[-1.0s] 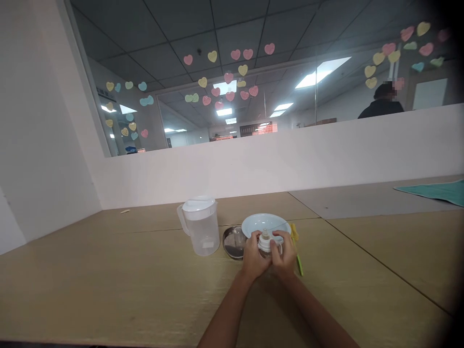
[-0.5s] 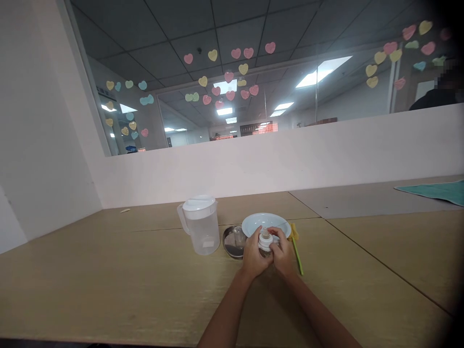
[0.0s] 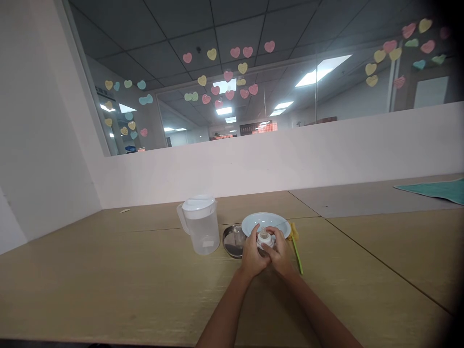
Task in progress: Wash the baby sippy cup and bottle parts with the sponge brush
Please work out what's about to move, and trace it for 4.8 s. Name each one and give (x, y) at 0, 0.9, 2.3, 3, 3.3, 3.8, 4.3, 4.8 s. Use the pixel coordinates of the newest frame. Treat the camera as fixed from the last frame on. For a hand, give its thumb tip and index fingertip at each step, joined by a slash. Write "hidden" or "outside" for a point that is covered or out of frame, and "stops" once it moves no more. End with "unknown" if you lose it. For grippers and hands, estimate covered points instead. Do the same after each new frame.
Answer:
clear dome cap: (239, 236) (239, 236) (235, 224) (265, 232) stops
left hand: (269, 254)/(259, 225) (270, 253)/(258, 223) (238, 226)/(231, 218) (268, 242)/(264, 227) (268, 241)/(263, 227) (269, 241)/(264, 227) (266, 248)/(254, 224) (271, 249)/(262, 229)
right hand: (264, 241)/(265, 231) (261, 239)/(265, 234) (259, 245)/(268, 228) (265, 242)/(268, 224) (263, 242)/(265, 225) (263, 240)/(266, 226) (274, 238)/(273, 224) (267, 238)/(271, 229)

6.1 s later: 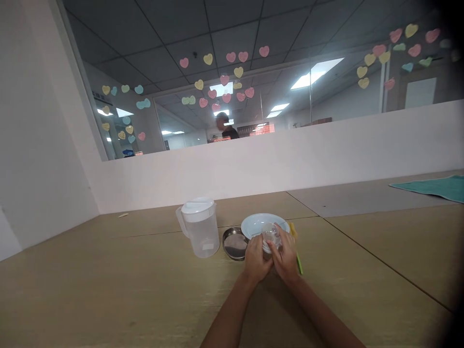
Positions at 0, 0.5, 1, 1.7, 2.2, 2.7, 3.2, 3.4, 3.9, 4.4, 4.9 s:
clear dome cap: (271, 235) (285, 232) (261, 227) (261, 227) (261, 227) (261, 227) (261, 227) (261, 227) (261, 227) hidden hidden
translucent lidded pitcher: (202, 228) (202, 228) (202, 227) (215, 222) (223, 220) (223, 219) (215, 220) (209, 223) (203, 225) stops
left hand: (275, 251)/(271, 239) (278, 253)/(263, 229) (221, 228)/(194, 230) (223, 232)/(209, 221) (227, 233)/(220, 220) (228, 233)/(219, 220) (225, 231)/(203, 223) (222, 231)/(196, 228) (217, 230)/(189, 233) (275, 249)/(260, 228) (275, 251)/(257, 228)
right hand: (270, 240)/(273, 225) (282, 232)/(287, 220) (284, 231)/(278, 228) (270, 240)/(267, 239) (271, 239)/(269, 239) (271, 239)/(268, 239) (266, 243)/(267, 234) (264, 244)/(266, 234) (272, 217)/(270, 218) (258, 236)/(259, 229) (272, 238)/(269, 217)

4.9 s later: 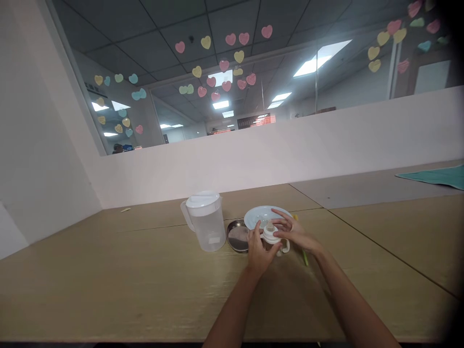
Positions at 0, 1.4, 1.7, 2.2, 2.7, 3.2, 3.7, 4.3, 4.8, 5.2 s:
white screw collar: (270, 230) (295, 210) (285, 215) (279, 221) (284, 216) (288, 218) (290, 222) (287, 223) (288, 224) (296, 221)
thin clear straw: hidden (306, 212) (302, 212) (296, 212) (291, 212) hidden hidden (297, 218) (298, 219) (305, 223)
left hand: (279, 243)/(260, 220) (280, 243)/(264, 222) (280, 243)/(264, 222) stops
right hand: (277, 231)/(273, 209) (296, 207)/(290, 210) (280, 214)/(280, 211) (275, 220)/(277, 228) (280, 216)/(281, 219) (282, 217)/(285, 214) (282, 220)/(288, 216) (289, 216)/(292, 224) (290, 216)/(292, 223) (300, 215)/(297, 214)

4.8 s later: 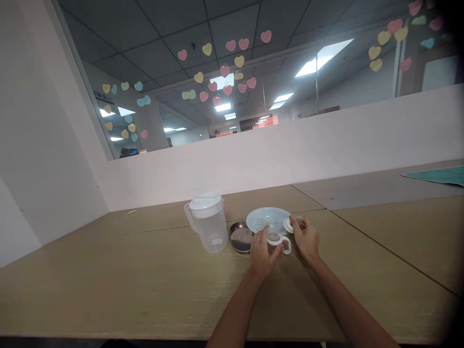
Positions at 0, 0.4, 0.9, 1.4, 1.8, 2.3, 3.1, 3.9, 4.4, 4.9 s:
white screw collar: (289, 225) (297, 223) (298, 223) (293, 224) (289, 224) (286, 221) (276, 229) stops
translucent lidded pitcher: (210, 223) (210, 223) (210, 223) (210, 223) (210, 223) (210, 223) (220, 215) (227, 213) (237, 216) (213, 217)
left hand: (281, 245)/(270, 226) (281, 245)/(269, 226) (280, 245)/(268, 225) (282, 245)/(269, 224) (282, 244)/(268, 224) (238, 226)/(218, 220) (230, 226)/(208, 219) (236, 227)/(210, 219) (237, 232)/(227, 222) (227, 226)/(199, 225)
right hand: (291, 218)/(294, 225) (301, 217)/(298, 216) (296, 215)/(303, 213) (290, 215)/(285, 222) (290, 225)/(286, 213) (287, 220)/(288, 214) (288, 225)/(282, 223) (286, 229)/(279, 225) (286, 229)/(281, 226) (294, 226)/(289, 223)

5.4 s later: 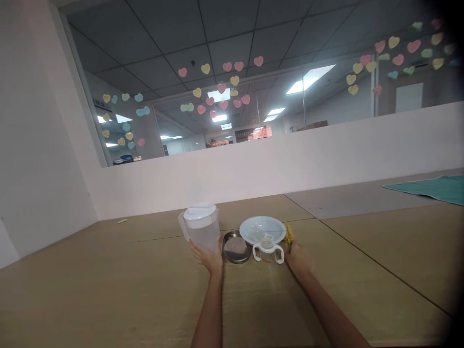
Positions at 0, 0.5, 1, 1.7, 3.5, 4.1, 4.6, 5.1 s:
clear dome cap: (256, 234) (256, 234) (256, 234) (256, 234) (256, 234) (256, 228) (251, 215) (240, 227)
yellow sponge brush with green handle: (291, 242) (299, 237) (298, 229) (271, 228) (283, 223) (283, 223) (270, 229) (268, 233)
clear silicone nipple: hidden hidden hidden (250, 213) hidden (243, 249) stops
left hand: (217, 236)/(190, 237) (248, 232)/(243, 220) (253, 236)/(253, 233) (252, 204)/(252, 203) unknown
right hand: (290, 251)/(290, 249) (296, 240)/(299, 238) (298, 233)/(300, 233) (279, 237)/(275, 233) (287, 234)/(285, 230) (290, 237)/(285, 230) (283, 241)/(275, 233) (283, 240)/(274, 234)

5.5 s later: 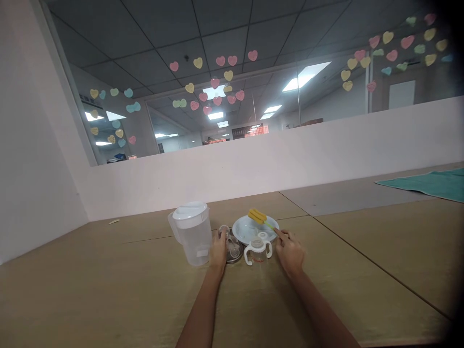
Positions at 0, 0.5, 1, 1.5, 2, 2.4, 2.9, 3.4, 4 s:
yellow sponge brush with green handle: (268, 224) (272, 221) (276, 221) (270, 220) (264, 221) (270, 218) (264, 224) (259, 224) (258, 229)
left hand: (224, 239)/(226, 229) (226, 236)/(229, 223) (261, 226)/(259, 223) (247, 221)/(248, 220) (243, 216)/(240, 214) (239, 219)/(240, 220) (238, 222)/(239, 226) (236, 220)/(236, 225) (243, 219)/(242, 211)
right hand: (283, 237)/(275, 228) (284, 236)/(278, 227) (287, 235)/(283, 227) (279, 235)/(274, 227) (279, 235)/(272, 225) (281, 236)/(272, 226) (279, 238)/(270, 228) (278, 238)/(269, 228) (273, 239)/(263, 232)

